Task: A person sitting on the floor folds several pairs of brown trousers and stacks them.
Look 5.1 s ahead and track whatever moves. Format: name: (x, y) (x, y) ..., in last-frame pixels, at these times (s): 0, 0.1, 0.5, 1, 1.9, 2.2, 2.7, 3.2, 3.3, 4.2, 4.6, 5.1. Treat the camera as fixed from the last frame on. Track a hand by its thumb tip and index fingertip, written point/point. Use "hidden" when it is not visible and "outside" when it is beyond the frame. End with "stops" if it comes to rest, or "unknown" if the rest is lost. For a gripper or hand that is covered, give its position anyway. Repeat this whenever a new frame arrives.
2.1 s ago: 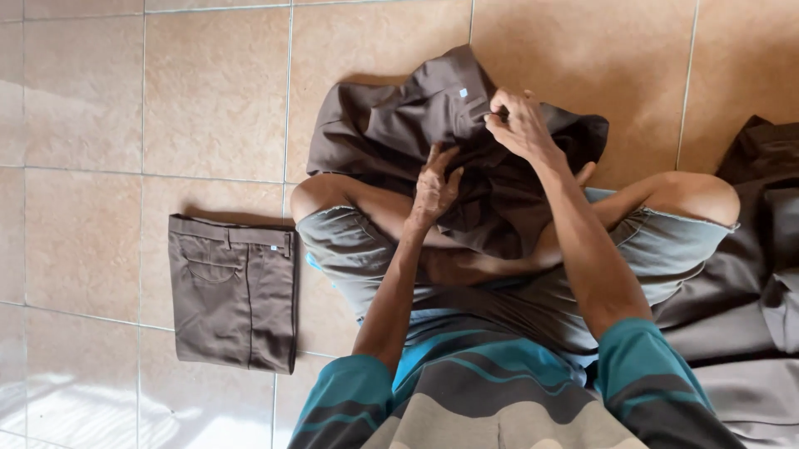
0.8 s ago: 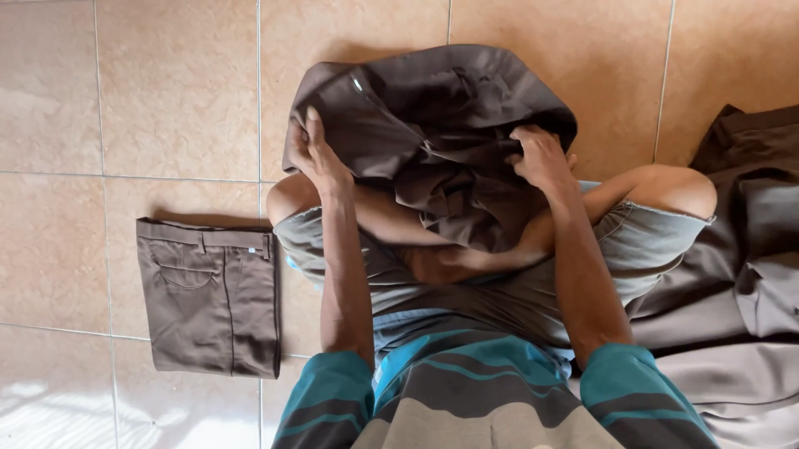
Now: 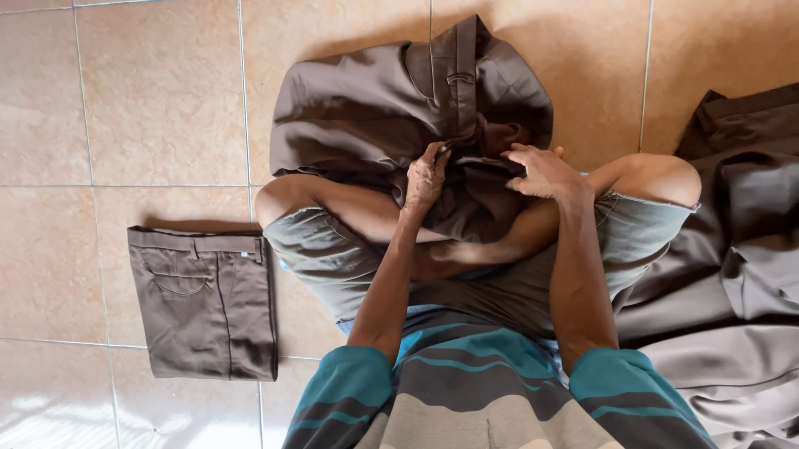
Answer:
brown trousers: (418, 125) (418, 125) (413, 127) (404, 125) (375, 134) (379, 129) (386, 116) (379, 119) (384, 119) (452, 81) (447, 58) (471, 63)
left hand: (448, 150)/(446, 145) (448, 149)/(446, 145) (393, 96)/(390, 84) (406, 115)/(405, 105) (422, 176)/(418, 129) (403, 148)/(405, 121) (413, 134)/(424, 115) (395, 119)/(380, 109) (383, 107)/(367, 104) (326, 120)/(317, 127) (250, 88)/(244, 96) (264, 124)/(255, 139)
right hand: (508, 178)/(503, 154) (515, 168)/(508, 157) (512, 125)/(517, 139) (472, 157)/(475, 139) (444, 149)/(427, 138) (448, 141)/(444, 127) (448, 139)/(441, 133) (424, 141)/(428, 127) (408, 182)/(399, 174) (431, 158)/(430, 150) (522, 137)/(514, 139) (503, 144)/(510, 141)

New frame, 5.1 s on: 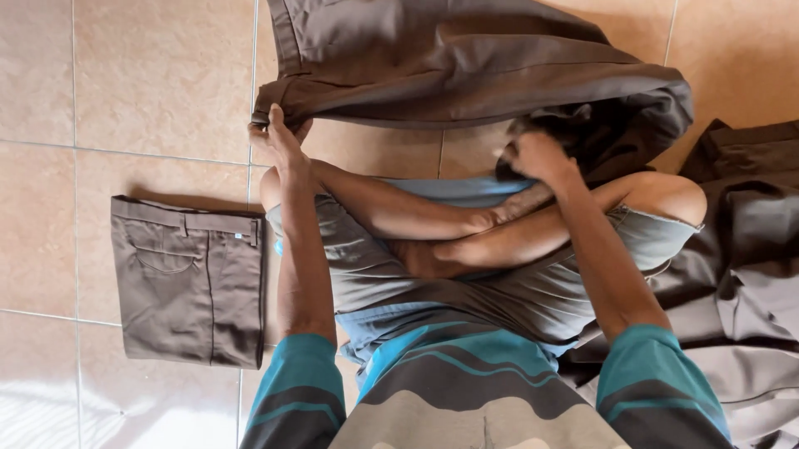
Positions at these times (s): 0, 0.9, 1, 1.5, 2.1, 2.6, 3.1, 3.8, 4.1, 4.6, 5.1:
brown trousers: (493, 69) (482, 78) (482, 69) (490, 69) (483, 79) (483, 86) (485, 86) (488, 91) stops
right hand: (512, 152)/(518, 151) (516, 110)/(506, 111) (539, 91)/(532, 103) (552, 71)/(538, 65) (525, 123)/(521, 123) (515, 126)/(526, 124) (527, 126)/(516, 118) (520, 135)/(513, 129) (529, 149)/(514, 142) (493, 142)/(497, 140) (530, 142)/(513, 134)

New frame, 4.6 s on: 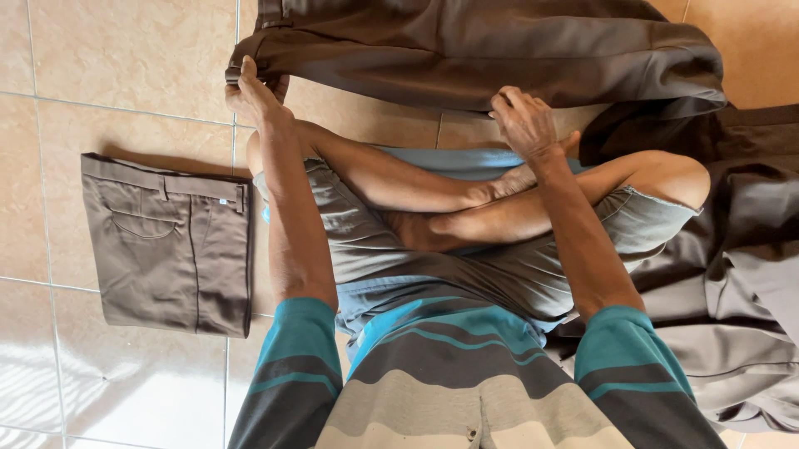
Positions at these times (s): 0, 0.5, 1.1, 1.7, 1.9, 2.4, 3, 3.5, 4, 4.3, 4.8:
brown trousers: (497, 54) (495, 53) (496, 47) (487, 33) (477, 29) (372, 65) (374, 68) (378, 63) (373, 51) (374, 60) (380, 54)
left hand: (247, 58)/(246, 67) (247, 60)/(241, 74) (248, 59)/(240, 70) (480, 90)/(489, 72) (432, 62)/(454, 34) outside (237, 69)/(244, 56) (240, 76)/(243, 65) (232, 76)/(235, 72) stops
right hand: (496, 108)/(501, 105) (535, 110)/(517, 99) (526, 92)/(520, 98) (516, 82)/(508, 85) (516, 73)/(508, 68) (494, 99)/(486, 95) (483, 83)/(497, 58) outside/(517, 17) (469, 42)/outside (503, 74)/(499, 45) (510, 26)/(506, 9)

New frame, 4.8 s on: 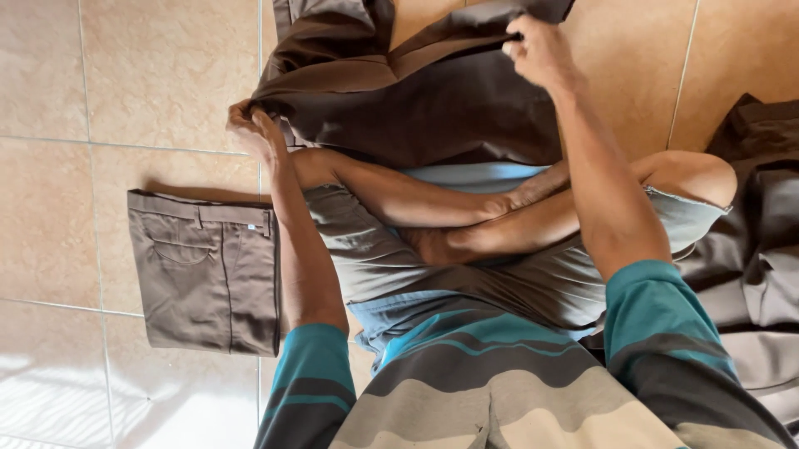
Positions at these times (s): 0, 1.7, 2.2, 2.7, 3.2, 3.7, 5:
brown trousers: (390, 85) (341, 42) (421, 67) (397, 65) (401, 44) (395, 49) (396, 58)
left hand: (254, 113)/(257, 111) (154, 23)/(155, 6) (379, 125)/(376, 106) (360, 133)/(339, 103) (367, 113)/(341, 82) (372, 105)/(374, 104) (369, 104)/(336, 70)
right hand: (513, 48)/(508, 32) (652, 10)/outside (528, 134)/(516, 107) (544, 107)/(552, 107) (555, 77)/(564, 72) (553, 76)/(559, 72) (562, 111)/(565, 109)

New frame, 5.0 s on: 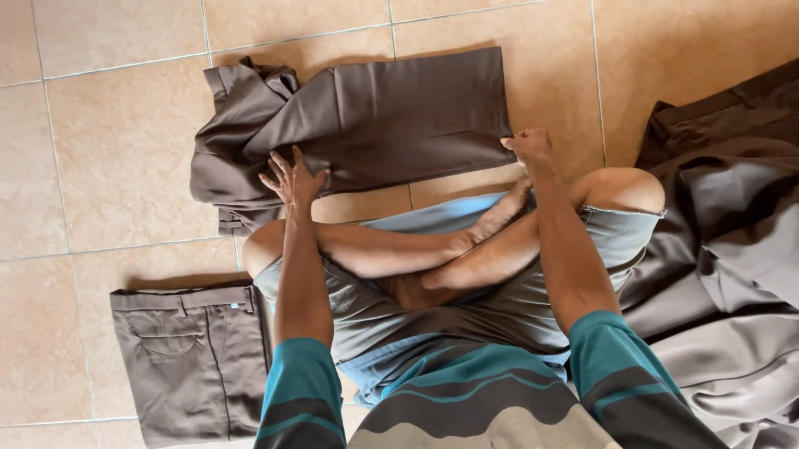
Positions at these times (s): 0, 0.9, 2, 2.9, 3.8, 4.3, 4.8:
brown trousers: (347, 127) (343, 132) (346, 133) (327, 136) (361, 135) stops
left hand: (329, 172)/(294, 148) (328, 183)/(293, 160) (362, 192)/(365, 191) (366, 200)/(372, 182) (370, 195)/(365, 182) (372, 192)/(368, 181) (368, 187)/(366, 180)
right hand: (507, 145)/(510, 142) (504, 135)/(507, 133) (516, 119)/(517, 126) (456, 113)/(461, 109) (491, 128)/(516, 110) (493, 130)/(500, 120) (498, 124)/(498, 115)

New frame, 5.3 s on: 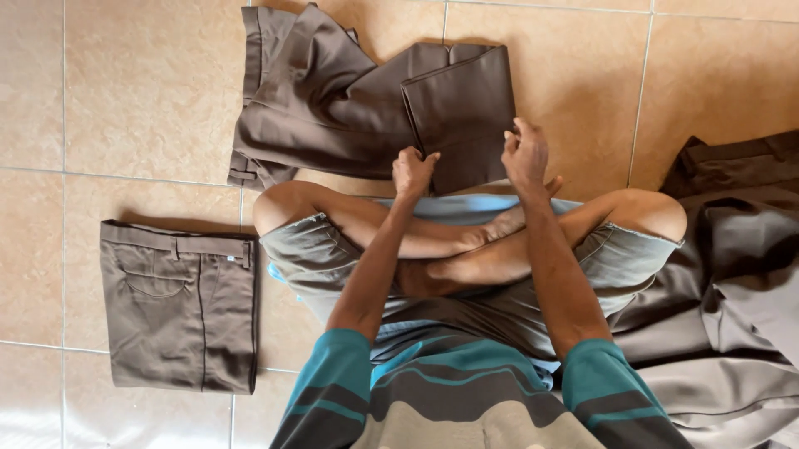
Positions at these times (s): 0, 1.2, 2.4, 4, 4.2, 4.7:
brown trousers: (372, 110) (390, 103) (383, 104) (379, 109) (382, 108) (400, 111)
left hand: (438, 155)/(422, 157) (375, 151)/(362, 140) (410, 146)/(387, 119) (486, 200)/(493, 174) (506, 197)/(497, 170) (438, 158)/(425, 128)
right hand: (510, 130)/(515, 118) (559, 123)/(564, 128) (539, 135)/(545, 137) (553, 74)/(561, 73) (571, 57)/(581, 84) (579, 102)/(623, 86)

